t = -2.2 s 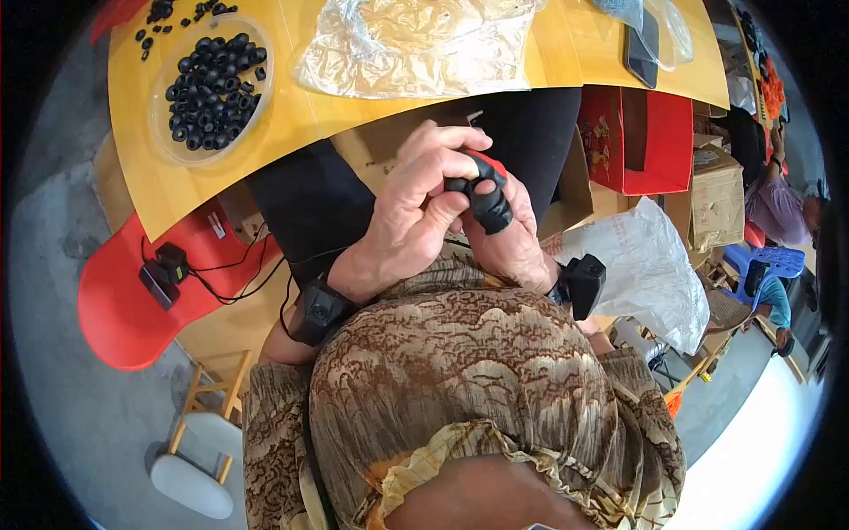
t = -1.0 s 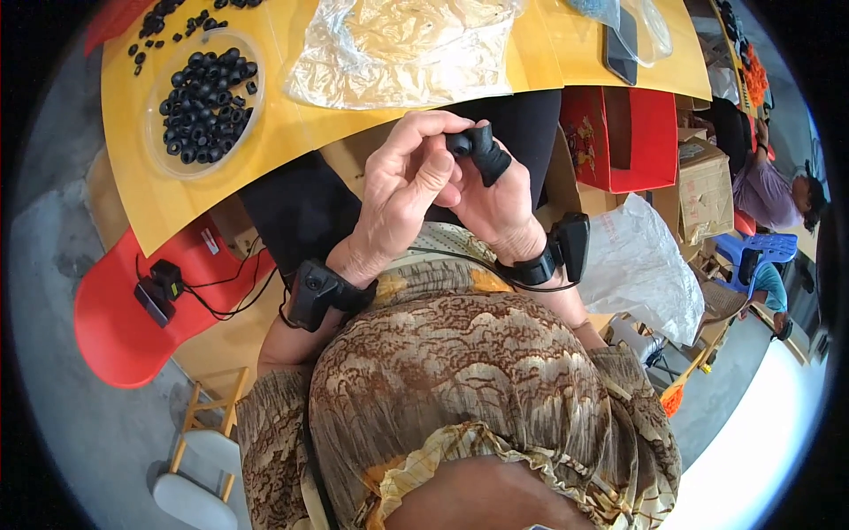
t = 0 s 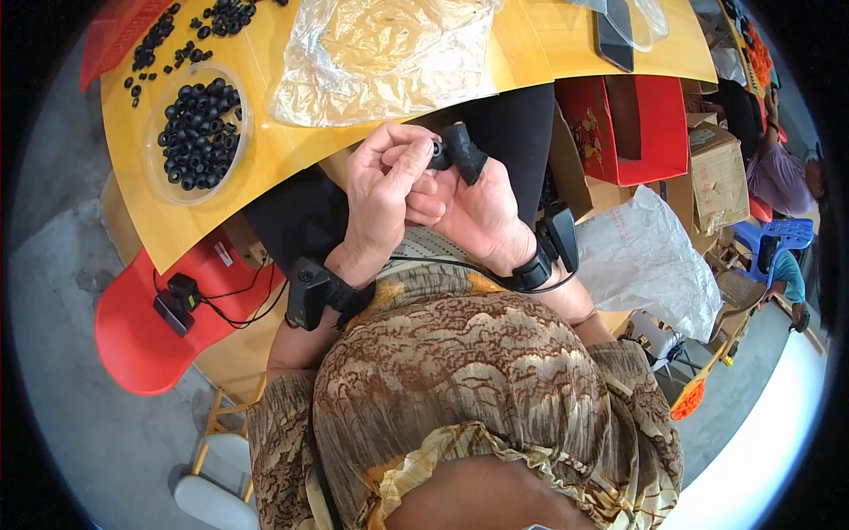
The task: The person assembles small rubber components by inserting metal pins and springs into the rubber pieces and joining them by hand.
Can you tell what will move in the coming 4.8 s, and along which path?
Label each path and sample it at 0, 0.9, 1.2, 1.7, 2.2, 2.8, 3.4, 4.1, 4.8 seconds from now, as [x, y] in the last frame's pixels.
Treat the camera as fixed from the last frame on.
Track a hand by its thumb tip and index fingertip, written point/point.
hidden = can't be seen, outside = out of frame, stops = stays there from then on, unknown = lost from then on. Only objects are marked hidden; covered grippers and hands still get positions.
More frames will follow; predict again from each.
rounded black rubber piece: [436, 154] [447, 168] [459, 175] [453, 177] [458, 189] [451, 207] [455, 201] [450, 195] [457, 199]
left hand: [423, 143]/[429, 143] [454, 177]/[444, 148] [465, 188]/[453, 155] [465, 188]/[449, 171] [442, 192]/[457, 181] [435, 194]/[463, 180] [445, 192]/[482, 155] [462, 204]/[462, 170] [465, 203]/[464, 185]
right hand: [455, 135]/[419, 155] [469, 142]/[432, 156] [503, 162]/[449, 171] [487, 151]/[451, 168] [463, 208]/[471, 191] [460, 215]/[470, 199] [463, 211]/[467, 184] [464, 206]/[472, 185] [472, 198]/[477, 194]

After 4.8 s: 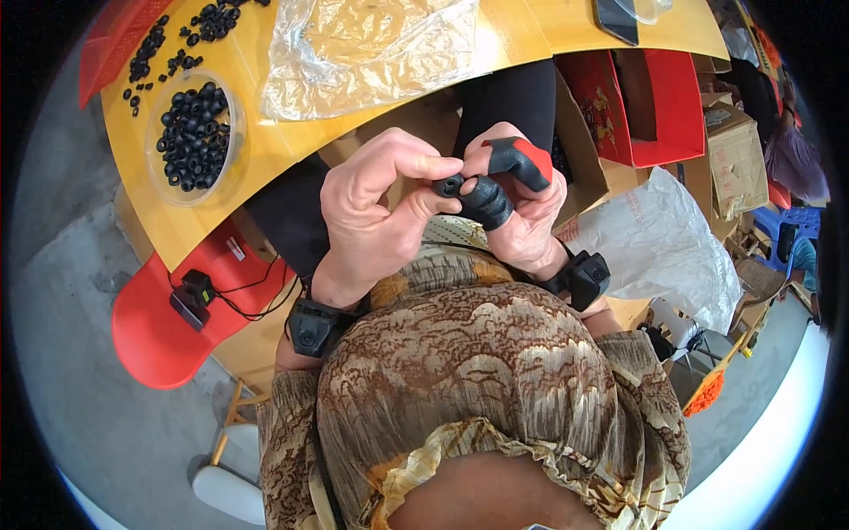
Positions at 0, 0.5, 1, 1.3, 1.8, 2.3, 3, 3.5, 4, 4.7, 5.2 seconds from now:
rounded black rubber piece: [447, 185] [453, 184] [453, 197] [458, 193] [458, 184] [434, 189] [422, 192] [444, 195] [425, 189] [413, 208] [413, 221]
left hand: [457, 189]/[453, 170] [452, 181]/[460, 172] [468, 197]/[453, 187] [470, 205]/[453, 181] [458, 193]/[453, 170] [430, 190]/[429, 173] [419, 191]/[412, 162] [434, 203]/[433, 162] [415, 192]/[409, 159] [405, 211]/[420, 197] [404, 222]/[411, 211]
right hand: [463, 184]/[468, 179] [462, 166]/[463, 168] [459, 182]/[466, 181] [466, 185]/[476, 181] [455, 197]/[464, 158] [460, 203]/[448, 169] [453, 208]/[421, 175] [449, 209]/[435, 186] [432, 209]/[422, 176] [430, 221]/[429, 198] [424, 230]/[414, 208]

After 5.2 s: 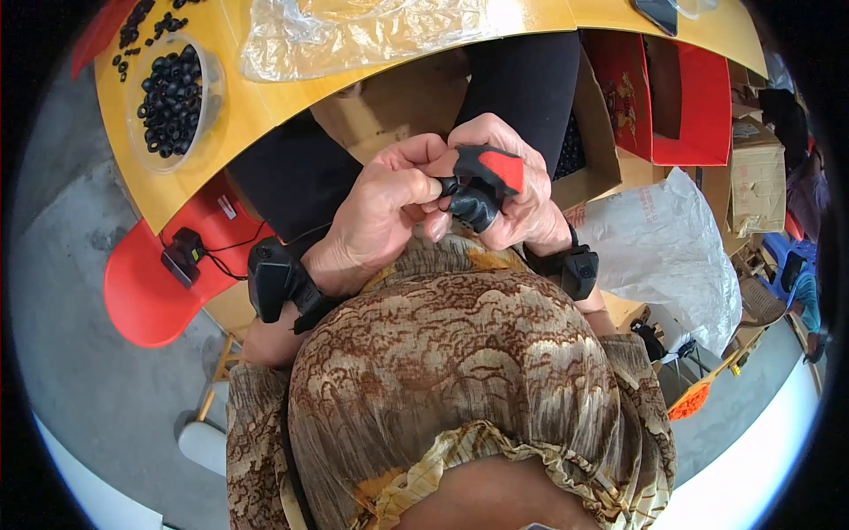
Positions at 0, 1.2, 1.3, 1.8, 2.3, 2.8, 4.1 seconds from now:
rounded black rubber piece: [446, 185] [471, 157] [469, 151] [405, 96] [404, 102] [433, 121] [426, 119]
small black rubber sleeve: hidden hidden hidden [510, 128] [464, 133] hidden [463, 127]
left hand: [437, 185]/[444, 174] [488, 187]/[461, 117] [489, 179]/[463, 109] [355, 95]/[432, 90] [362, 82]/[417, 104] [402, 91]/[451, 107] [395, 108]/[439, 113]
right hand: [455, 196]/[449, 172] [463, 191]/[464, 129] [459, 190]/[462, 125] [510, 137]/[482, 85] [457, 148]/[445, 91] [434, 142]/[426, 108] [458, 135]/[447, 82]

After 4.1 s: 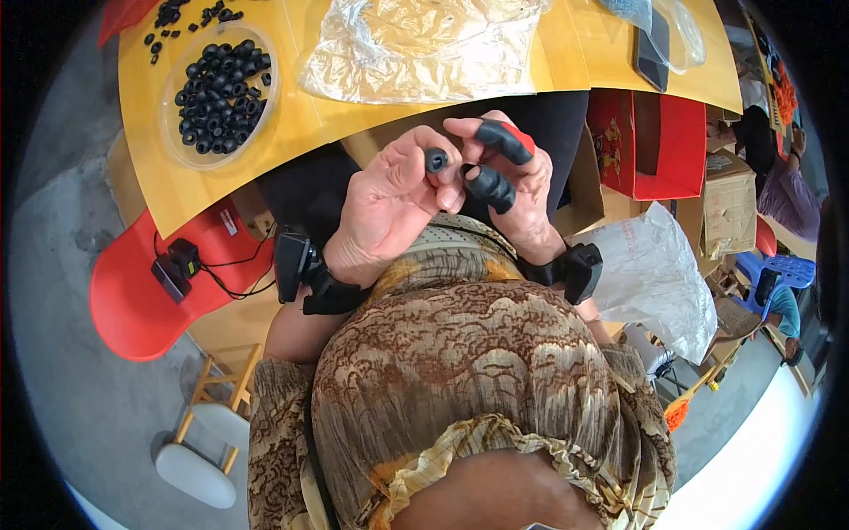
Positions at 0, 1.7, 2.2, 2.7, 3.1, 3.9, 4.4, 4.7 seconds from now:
rounded black rubber piece: [435, 160] [392, 148] hidden hidden hidden hidden [394, 141] [405, 149]
black thread snips: hidden outside outside outside outside outside [566, 17] [445, 153]
left hand: [408, 148]/[446, 156] [381, 149]/[402, 137] stops
right hand: [462, 177]/[455, 126] [529, 11]/outside outside outside outside outside [547, 31]/[543, 28] [444, 169]/[456, 140]

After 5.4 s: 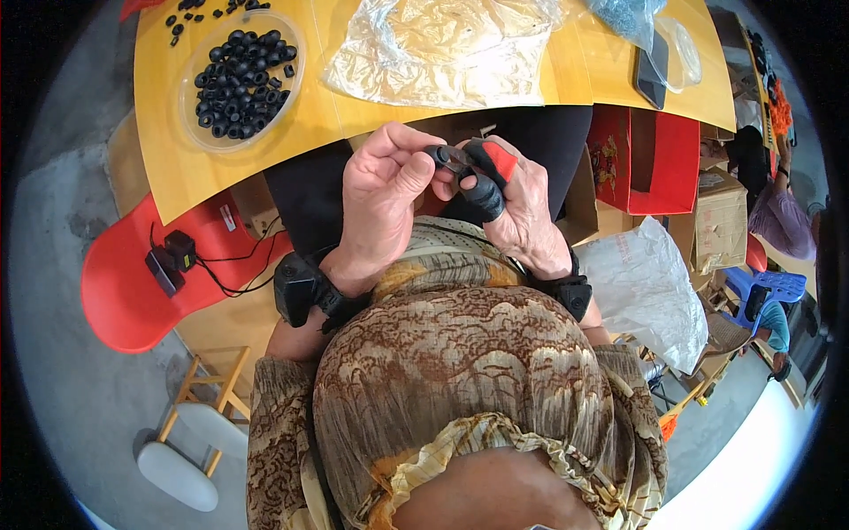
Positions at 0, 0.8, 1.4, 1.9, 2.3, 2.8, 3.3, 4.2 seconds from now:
rounded black rubber piece: [436, 155] [435, 164] [421, 174] [437, 184] [441, 191] [438, 187] stops
black thread snips: [462, 164] [461, 173] [458, 171] [464, 188] [466, 195] [463, 195] stops
left hand: [428, 156]/[437, 146] [427, 168]/[433, 155] [437, 184]/[426, 170] [448, 189]/[433, 182] [456, 195]/[439, 191] [452, 188]/[433, 187] stops
right hand: [455, 182]/[462, 158] [447, 194]/[462, 166] [458, 193]/[470, 180] [458, 208]/[473, 186] [467, 206]/[474, 192] [458, 213]/[470, 200] [458, 203]/[463, 195] [460, 201]/[460, 196]

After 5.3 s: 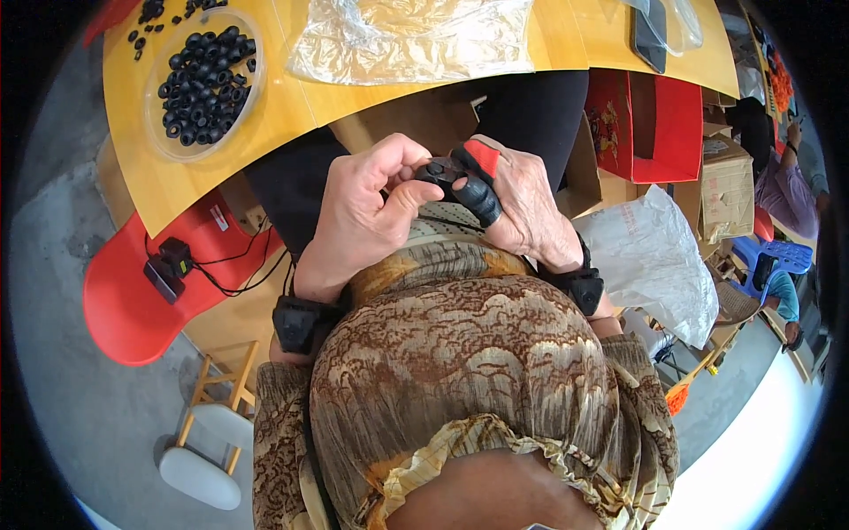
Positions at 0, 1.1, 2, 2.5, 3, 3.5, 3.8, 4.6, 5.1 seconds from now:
rounded black rubber piece: [430, 174] [438, 179] [434, 169] [427, 180] [436, 174] [432, 168] [431, 162] [429, 160] [431, 155]
black thread snips: [454, 172] [462, 181] [466, 174] [454, 163] [488, 130] [503, 139] [512, 151] [515, 160] [518, 156]
left hand: [442, 186]/[435, 179] [440, 188]/[437, 184] [442, 177]/[434, 169] [430, 186]/[424, 179] [446, 177]/[433, 173] [447, 180]/[436, 158] [449, 177]/[436, 154] [449, 178]/[433, 148] [450, 170]/[432, 146]
right hand: [452, 192]/[467, 172] [460, 200]/[478, 183] [466, 179]/[465, 163] [445, 177]/[463, 174] [464, 151]/[456, 154] [469, 169]/[457, 159] [460, 182]/[462, 158] [455, 199]/[460, 163] [464, 167]/[469, 150]

